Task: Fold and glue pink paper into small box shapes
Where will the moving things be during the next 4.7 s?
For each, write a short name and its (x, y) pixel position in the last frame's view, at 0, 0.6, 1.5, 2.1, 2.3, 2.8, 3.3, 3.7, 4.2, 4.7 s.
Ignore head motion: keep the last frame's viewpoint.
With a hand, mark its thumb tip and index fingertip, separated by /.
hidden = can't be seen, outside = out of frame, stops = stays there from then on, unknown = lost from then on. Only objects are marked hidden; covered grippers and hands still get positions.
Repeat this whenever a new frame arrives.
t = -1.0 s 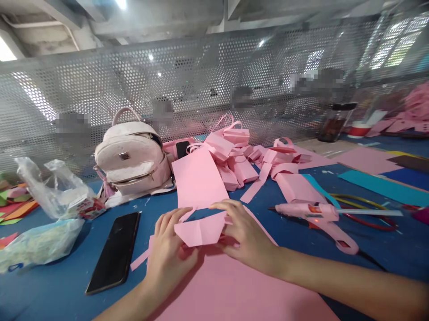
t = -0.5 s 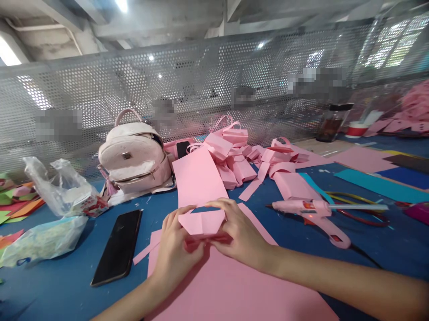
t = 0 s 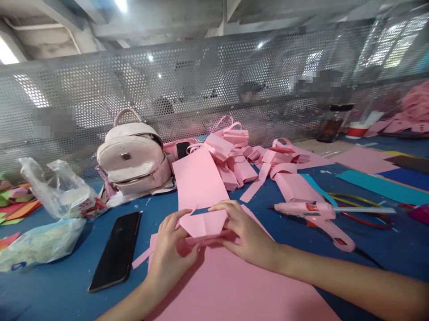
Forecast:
left hand: (193, 240)/(201, 235) (191, 240)/(197, 235) (189, 239)/(195, 238) (183, 236)/(193, 231) (183, 236)/(193, 229) (184, 235)/(193, 228) (187, 235)/(195, 225) (187, 236)/(196, 226) (192, 240)/(198, 230) (192, 242)/(198, 235)
right hand: (218, 235)/(214, 234) (228, 231)/(212, 224) (228, 230)/(214, 226) (227, 230)/(212, 226) (227, 229)/(212, 226) (226, 230)/(214, 227) (226, 232)/(216, 229) (225, 233)/(214, 227) (220, 232)/(212, 229) (212, 243)/(211, 229)

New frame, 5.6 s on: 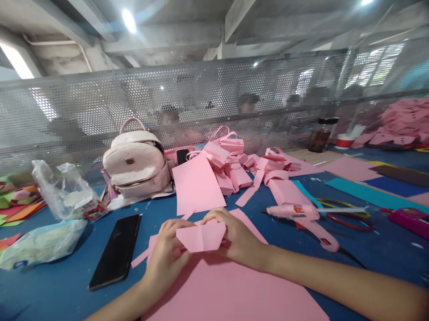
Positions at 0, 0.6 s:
left hand: (198, 242)/(200, 238) (194, 246)/(196, 250)
right hand: (206, 250)/(205, 228) (210, 245)/(208, 242)

